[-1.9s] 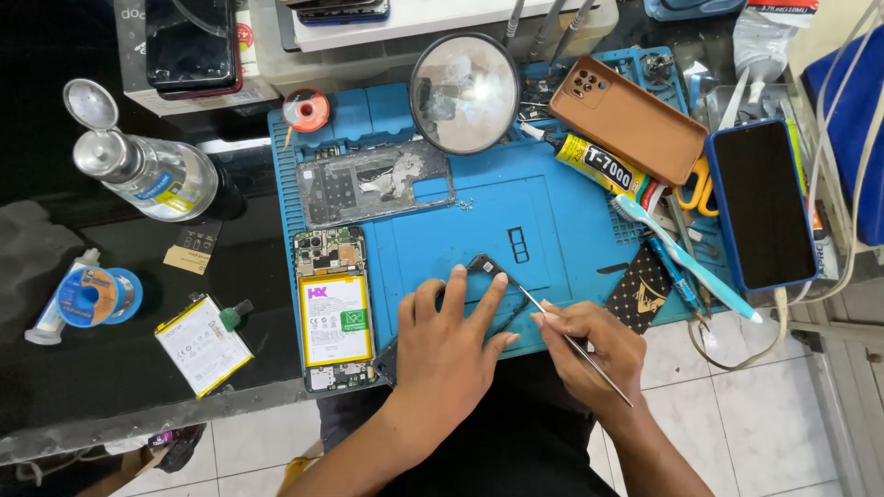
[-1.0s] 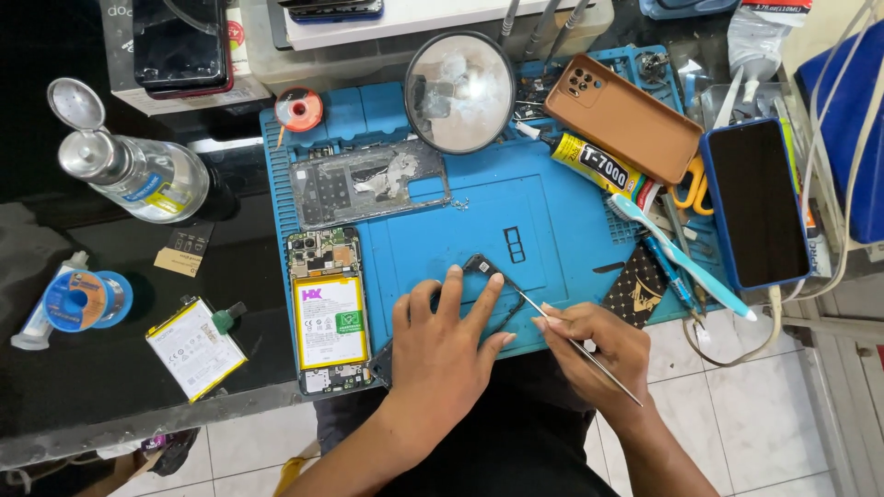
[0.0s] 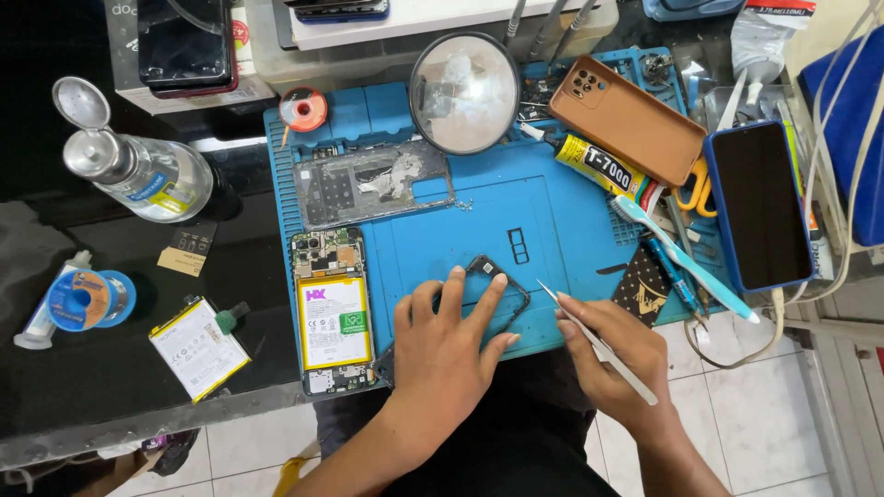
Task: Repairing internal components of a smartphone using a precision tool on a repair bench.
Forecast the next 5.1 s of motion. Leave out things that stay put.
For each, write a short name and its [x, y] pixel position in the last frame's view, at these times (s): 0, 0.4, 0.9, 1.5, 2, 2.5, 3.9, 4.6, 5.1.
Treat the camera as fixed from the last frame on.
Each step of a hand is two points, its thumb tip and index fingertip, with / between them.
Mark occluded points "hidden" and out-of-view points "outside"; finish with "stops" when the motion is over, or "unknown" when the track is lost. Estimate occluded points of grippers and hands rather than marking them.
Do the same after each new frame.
silver metal tweezers: [597, 342] [593, 351] [583, 356] [588, 354] [572, 349] [586, 351] [584, 350] [588, 342] [591, 310]
right hand: [561, 327]/[562, 294] [558, 333]/[561, 320] [549, 332]/[555, 321] [555, 337]/[562, 321] [534, 326]/[544, 311] [554, 330]/[564, 319] [549, 332]/[558, 316] [547, 321]/[555, 310] [554, 293]/[551, 297]

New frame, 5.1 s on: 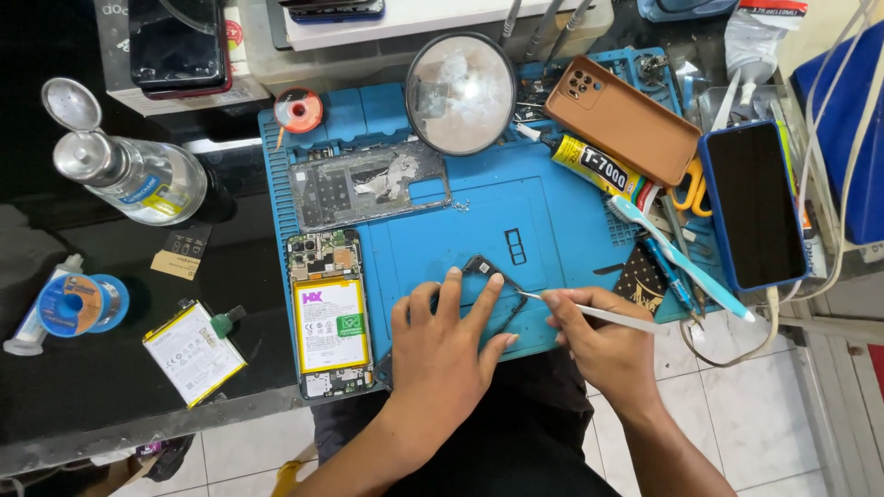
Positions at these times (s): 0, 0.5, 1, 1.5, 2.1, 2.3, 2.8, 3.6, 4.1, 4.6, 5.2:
silver metal tweezers: [588, 311] [606, 333] [594, 320] [577, 341] [573, 331] stops
right hand: [551, 294]/[548, 298] [582, 360]/[554, 318] [583, 327]/[575, 294] [561, 337]/[555, 306] [560, 331]/[548, 298] [562, 329]/[542, 294] [555, 324]/[551, 298] [551, 321]/[545, 303] [546, 321]/[542, 295] [547, 323]/[546, 298] [545, 319]/[539, 301]

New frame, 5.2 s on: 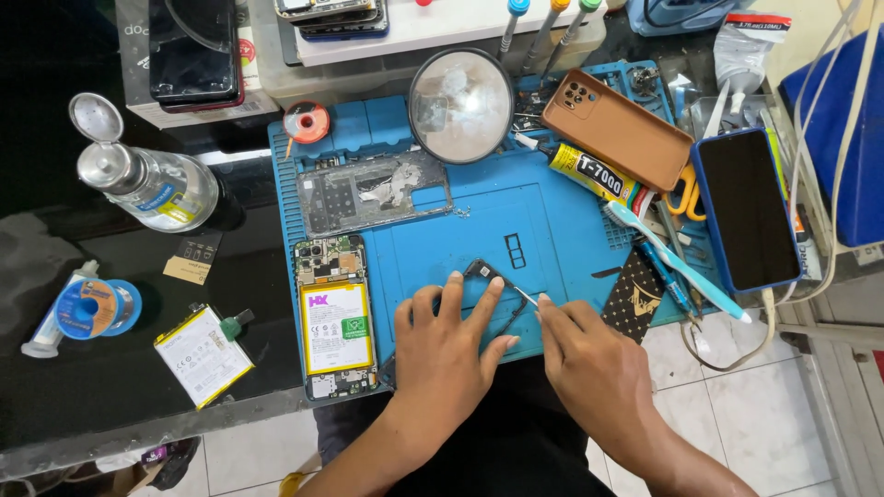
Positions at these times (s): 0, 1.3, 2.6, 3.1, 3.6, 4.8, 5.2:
silver metal tweezers: [568, 330] [562, 324] [571, 311] [602, 344] [584, 336] [581, 361] [583, 357]
right hand: [543, 321]/[538, 303] [535, 312]/[531, 291] [530, 292]/[533, 293] [553, 325]/[564, 338] [562, 336]/[559, 283] [550, 346]/[558, 329] [554, 340]/[559, 327]

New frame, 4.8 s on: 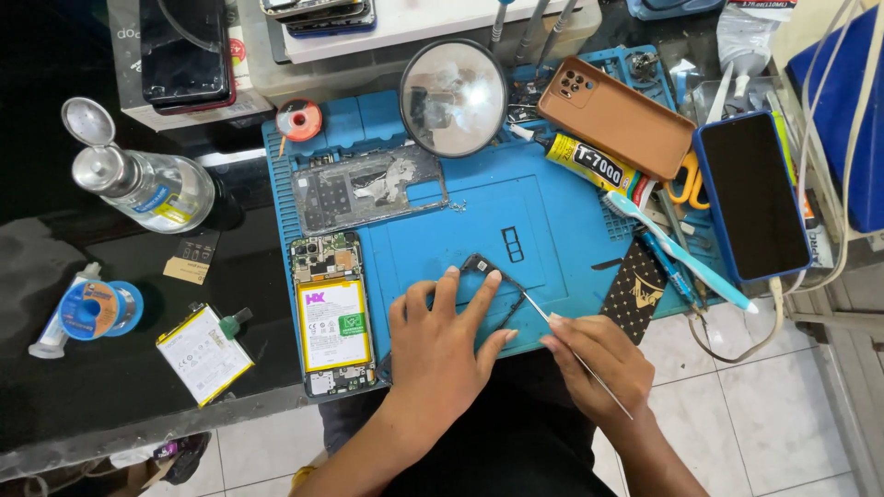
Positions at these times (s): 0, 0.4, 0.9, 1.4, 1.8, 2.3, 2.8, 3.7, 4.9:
silver metal tweezers: [577, 355] [579, 352] [577, 351] [564, 348] [572, 346] [568, 346] [593, 342] [590, 346] [530, 333]
left hand: [511, 332]/[495, 276] [510, 330]/[495, 277] [510, 331]/[495, 277] [510, 332]/[495, 277] [511, 332]/[495, 277] [510, 332]/[494, 277] [510, 330]/[494, 276] [509, 296]/[450, 243] [497, 320]/[472, 251]
right hand: [546, 340]/[553, 323] [550, 335]/[555, 321] [548, 333]/[550, 323] [537, 328]/[541, 318] [551, 328]/[556, 320] [542, 328]/[546, 318] [562, 317]/[570, 301] [558, 326]/[557, 315] [502, 311]/[512, 310]

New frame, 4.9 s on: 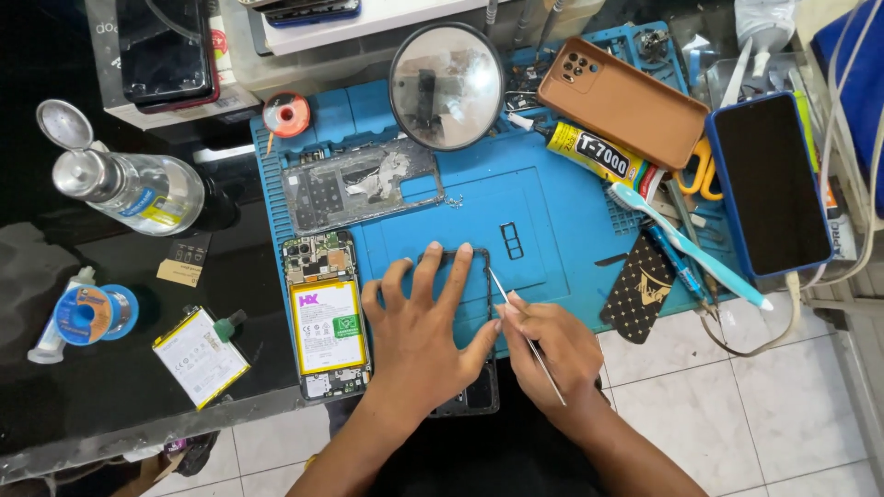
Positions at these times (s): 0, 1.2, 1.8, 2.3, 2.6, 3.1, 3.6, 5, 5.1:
left hand: [495, 322]/[467, 251] [456, 255]/[473, 249] [462, 250]/[473, 249] stops
right hand: [499, 314]/[508, 313] [503, 308]/[520, 319] [498, 306]/[514, 319] [503, 308]/[518, 321] [502, 305]/[515, 319] [503, 308]/[518, 324] [500, 307]/[515, 320] [504, 310]/[518, 326] [505, 312]/[520, 328]

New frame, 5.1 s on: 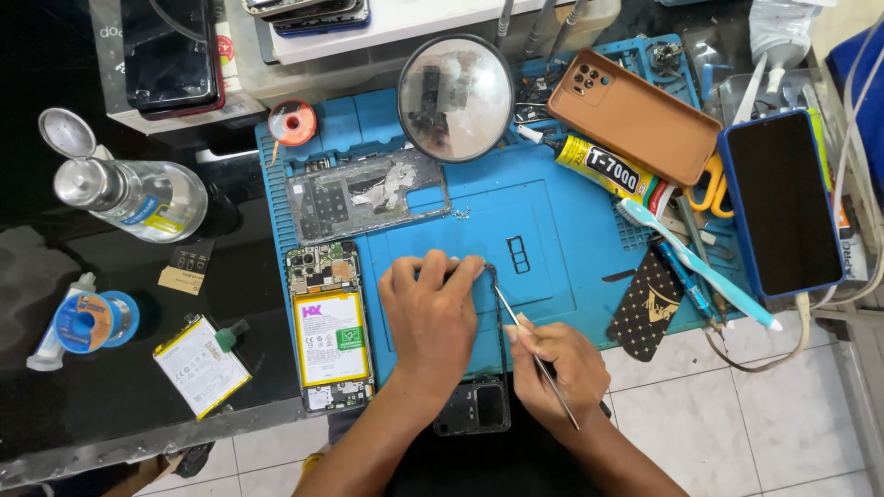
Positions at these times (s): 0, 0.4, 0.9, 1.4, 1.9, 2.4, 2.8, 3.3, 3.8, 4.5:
silver metal tweezers: [537, 358] [534, 356] [531, 351] [542, 357] [548, 344] [519, 325] [520, 328] [530, 329] [529, 334] [569, 344]
right hand: [511, 328]/[525, 345] [508, 328]/[525, 341] [507, 322]/[521, 338] [513, 331]/[529, 343] [527, 321]/[515, 292] [529, 323]/[495, 269] [524, 326]/[494, 275] [536, 329]/[497, 276] [533, 336]/[498, 279] [525, 318]/[525, 306]

